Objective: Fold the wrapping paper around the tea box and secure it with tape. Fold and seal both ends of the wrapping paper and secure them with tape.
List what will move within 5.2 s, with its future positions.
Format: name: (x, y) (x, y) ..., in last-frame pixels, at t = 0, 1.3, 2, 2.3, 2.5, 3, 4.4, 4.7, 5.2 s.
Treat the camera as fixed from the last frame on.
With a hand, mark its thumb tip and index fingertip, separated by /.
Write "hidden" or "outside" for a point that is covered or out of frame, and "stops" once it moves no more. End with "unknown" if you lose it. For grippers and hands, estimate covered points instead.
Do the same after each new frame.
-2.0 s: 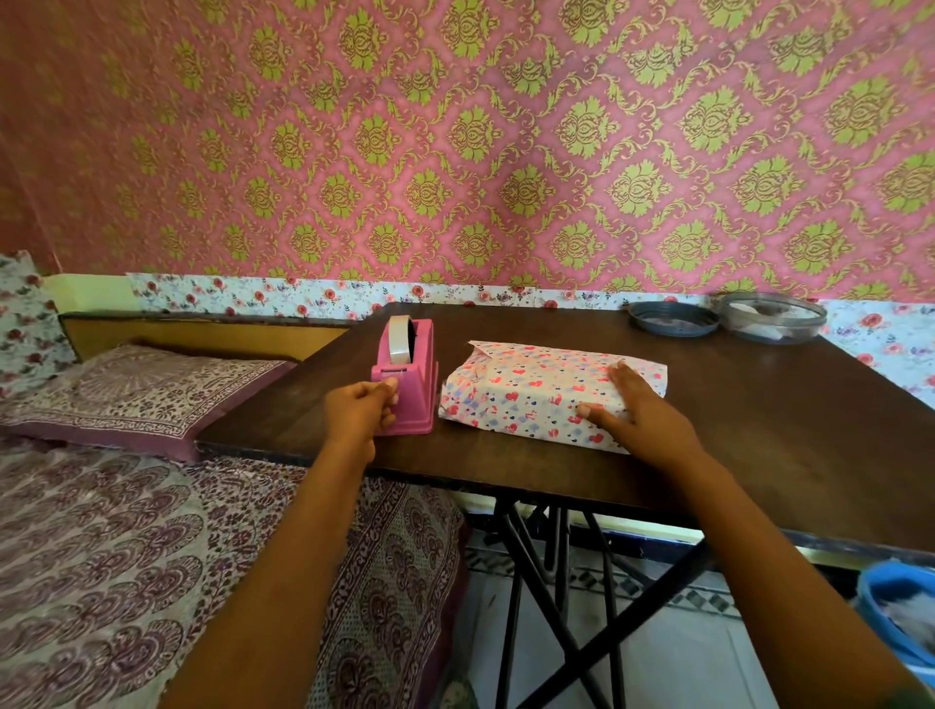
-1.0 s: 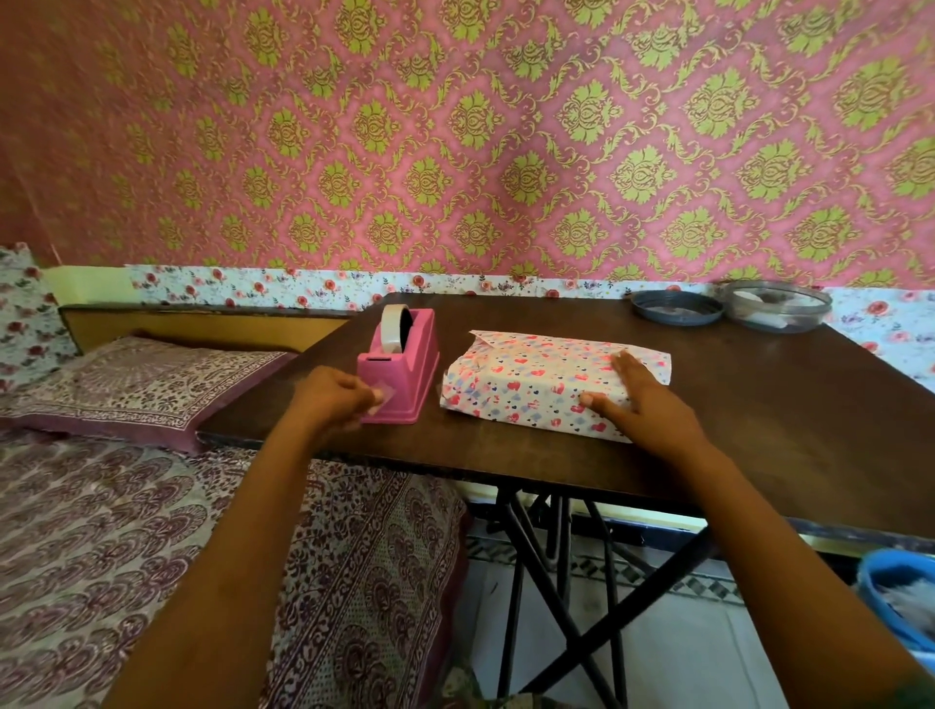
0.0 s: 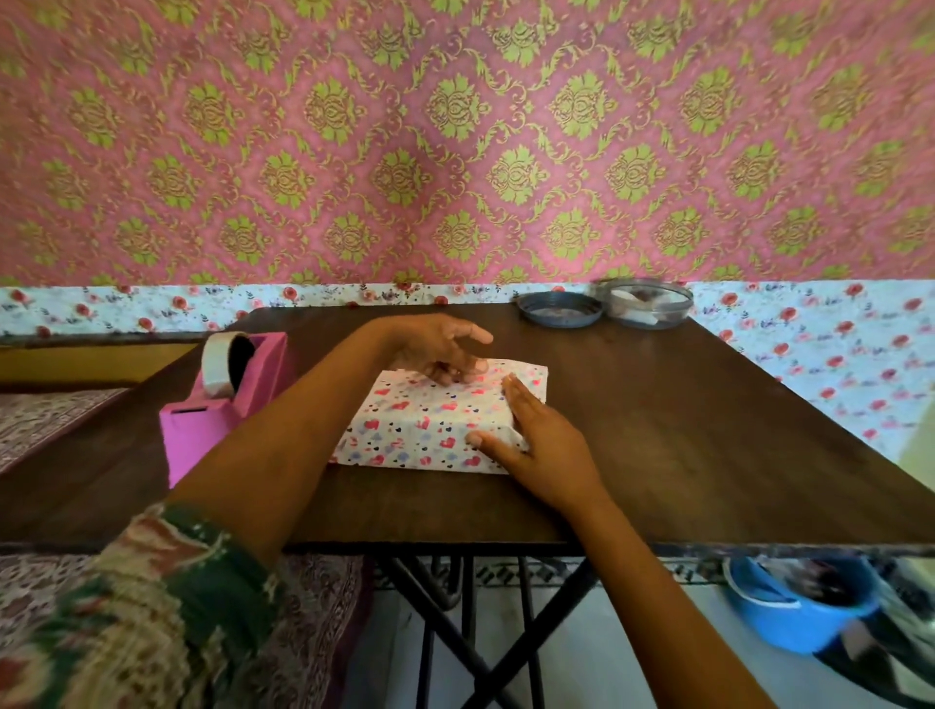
tea box in heart-patterned wrapping paper: (441, 415) (441, 415) (434, 413) (438, 413) (452, 429) (464, 417) (429, 402) (434, 403) (436, 404)
left hand: (479, 368)/(488, 339) (497, 370)/(479, 329) (464, 361)/(462, 355) (393, 360)/(380, 366) (406, 385)/(386, 400) (429, 369)/(430, 376) (370, 354)/(343, 275) (384, 357)/(393, 276) (368, 301)/(417, 299)
right hand: (470, 430)/(501, 367) (471, 428)/(501, 369) (476, 431)/(501, 373) (511, 401)/(535, 366) (520, 372)/(554, 369) (489, 361)/(510, 346) (398, 313)/(413, 314) (414, 367)/(428, 371) (412, 372)/(428, 379)

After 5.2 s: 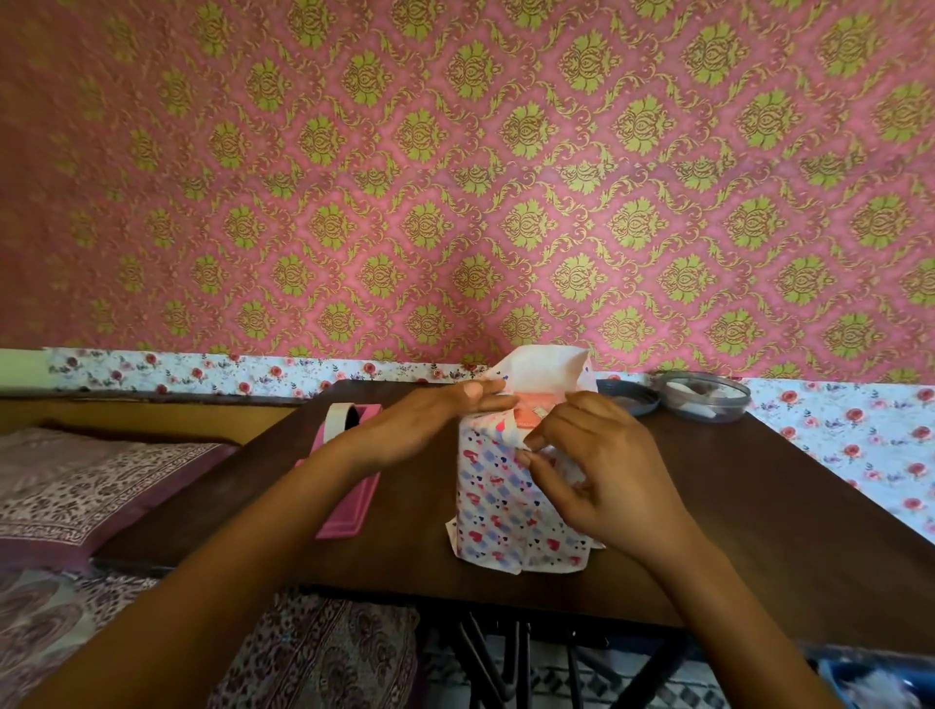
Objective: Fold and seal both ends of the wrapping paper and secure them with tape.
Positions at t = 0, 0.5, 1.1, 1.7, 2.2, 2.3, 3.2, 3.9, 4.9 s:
left hand: (487, 390)/(520, 389) (497, 423)/(515, 387) (491, 457)/(509, 384) (495, 421)/(502, 383) (477, 396)/(473, 361) (420, 379)/(419, 372) (331, 432)/(327, 441) (316, 477)/(314, 486) (326, 465)/(329, 472)
right hand: (523, 447)/(534, 454) (512, 446)/(538, 471) (489, 428)/(494, 430) (490, 405)/(496, 369) (495, 422)/(496, 383) stops

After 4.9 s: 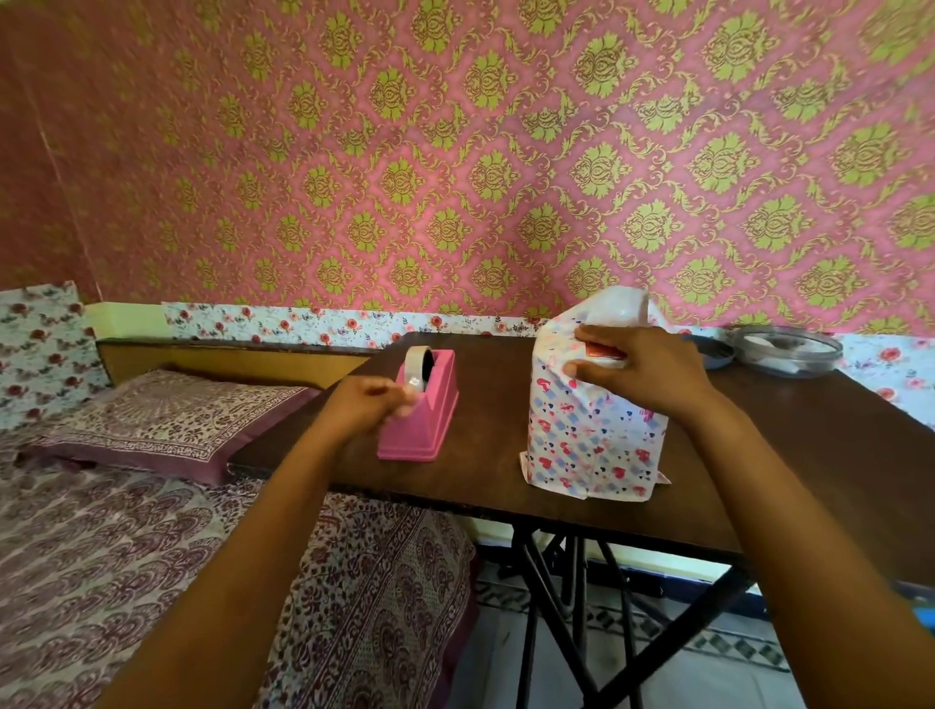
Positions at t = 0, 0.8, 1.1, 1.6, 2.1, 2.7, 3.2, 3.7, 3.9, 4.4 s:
strip of clear tape: (411, 396) (582, 326) (581, 340) (573, 341) hidden hidden hidden hidden hidden hidden
left hand: (412, 393)/(414, 400) (583, 330)/(599, 310) (589, 341)/(597, 320) (572, 338)/(556, 312) (605, 330)/(578, 325) (549, 301)/(556, 285) (565, 307)/(576, 331) (571, 314)/(589, 329) (549, 312)/(581, 324) (546, 320)/(583, 334)
right hand: (566, 358)/(571, 323) (563, 360)/(615, 273) (562, 362)/(612, 274) (561, 364)/(615, 272) (562, 362)/(622, 267) (570, 349)/(604, 275) (669, 306)/(646, 301) (688, 321)/(693, 291) (649, 352)/(652, 306) (644, 350)/(617, 341)

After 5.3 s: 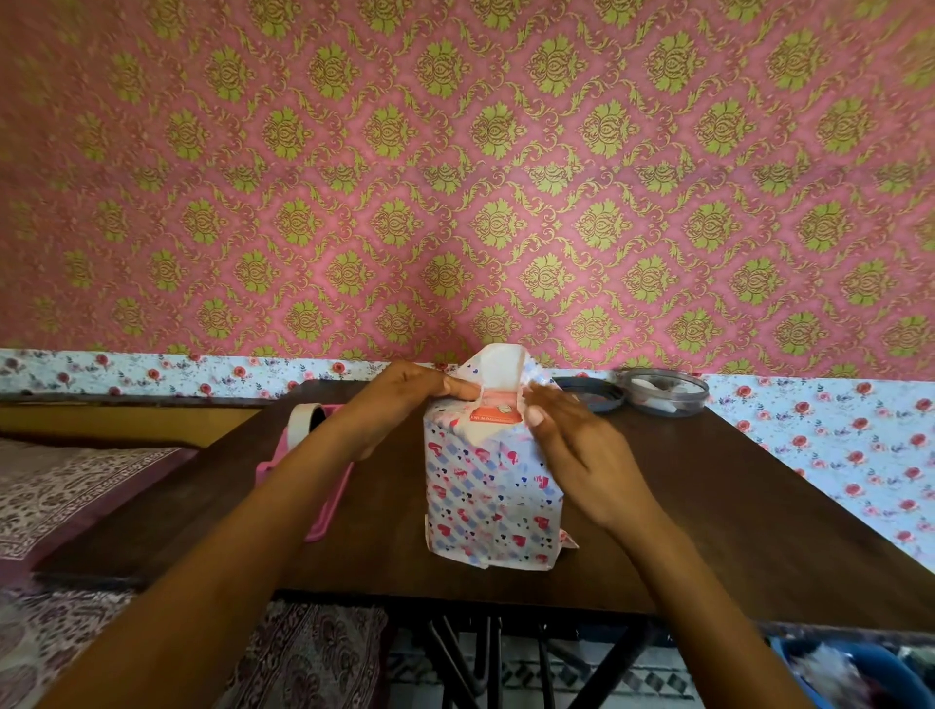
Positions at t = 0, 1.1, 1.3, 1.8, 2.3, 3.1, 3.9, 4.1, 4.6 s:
strip of clear tape: hidden hidden hidden hidden hidden (283, 477) (315, 438) (463, 371) (525, 381)
left hand: (455, 380)/(482, 392) (460, 383)/(485, 393) (475, 387)/(486, 397) (287, 434)/(263, 446) (300, 440)/(290, 451) (287, 474)/(279, 480) (316, 435)/(322, 432) (462, 377)/(473, 336) (530, 388)/(539, 338)
right hand: (529, 413)/(514, 391) (516, 420)/(511, 391) (519, 413)/(510, 391) (518, 416)/(514, 390) (516, 418)/(515, 392) (519, 414)/(516, 390) (515, 421)/(539, 349) (512, 422)/(560, 338) (508, 419)/(569, 333)

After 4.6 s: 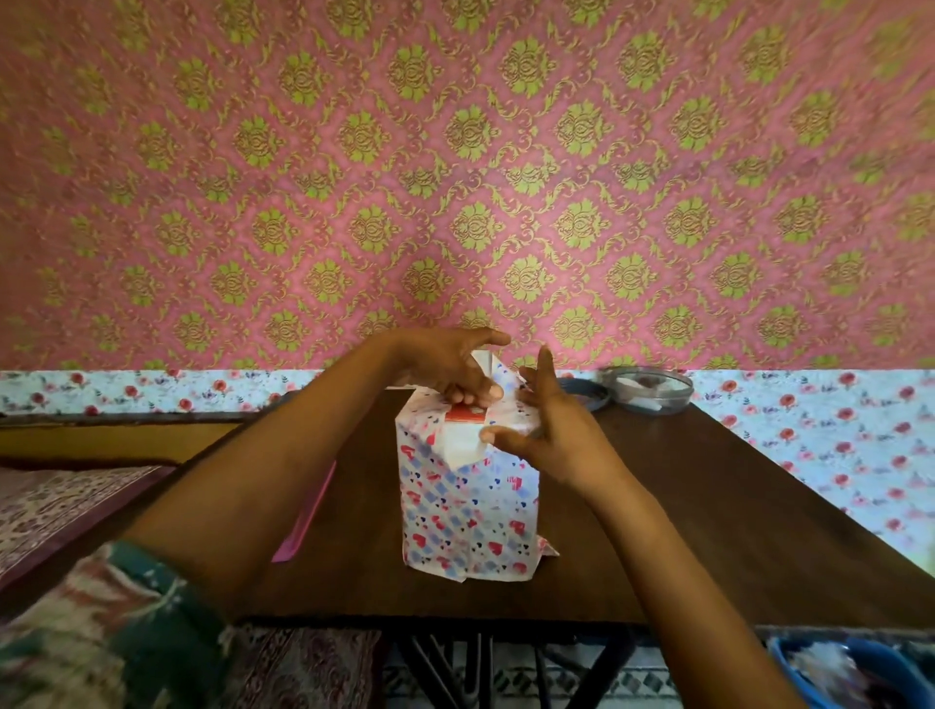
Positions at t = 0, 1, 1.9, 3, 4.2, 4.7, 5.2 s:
left hand: (502, 394)/(511, 341) (497, 379)/(469, 314) (490, 387)/(470, 338) (435, 385)/(435, 407) (441, 369)/(446, 377) (438, 367)/(447, 376) (439, 380)/(438, 389)
right hand: (478, 427)/(540, 336) (480, 429)/(541, 343) (502, 421)/(526, 357) (494, 386)/(496, 404) (499, 371)/(500, 372) (510, 373)/(503, 361) (496, 388)/(534, 362)

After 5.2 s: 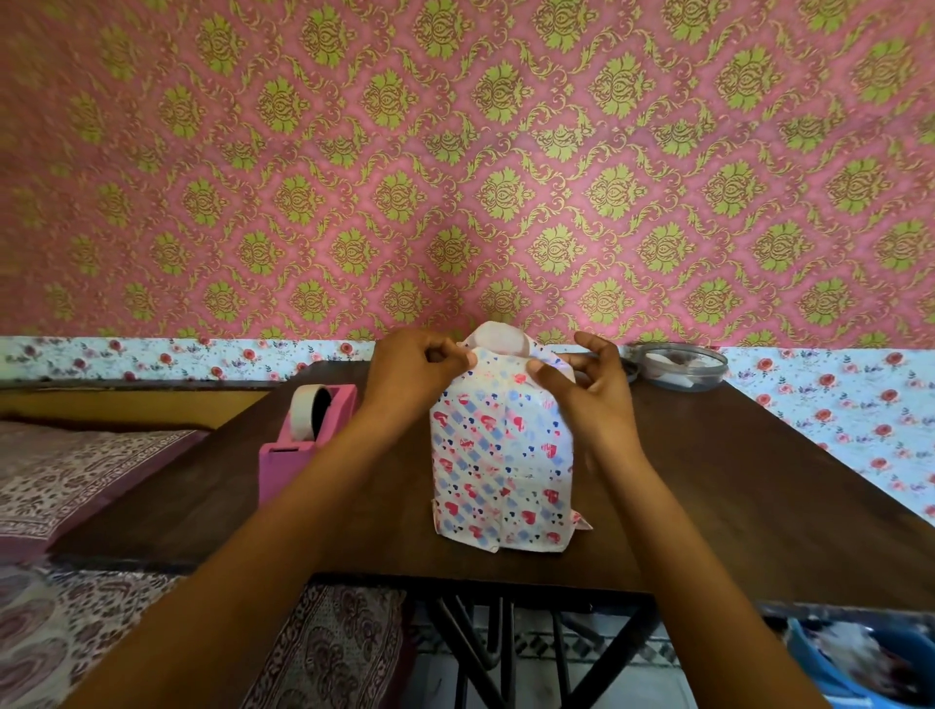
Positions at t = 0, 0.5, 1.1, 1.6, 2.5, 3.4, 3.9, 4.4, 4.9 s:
strip of clear tape: hidden hidden hidden hidden hidden (282, 441) (275, 472) (303, 421) (487, 331)
left hand: (472, 348)/(471, 359) (483, 373)/(471, 343) (480, 371)/(477, 364) (475, 367)/(471, 362) (296, 427)/(283, 442) (282, 448)/(278, 445) (282, 469)/(282, 478) (309, 420)/(322, 389) (495, 339)/(501, 290)
right hand: (531, 358)/(570, 332) (535, 372)/(572, 347) (546, 342)/(554, 312) (454, 419)/(478, 369) (450, 417)/(480, 368) (452, 417)/(484, 367) (452, 418)/(486, 369) (448, 422)/(477, 368) (453, 419)/(475, 360)

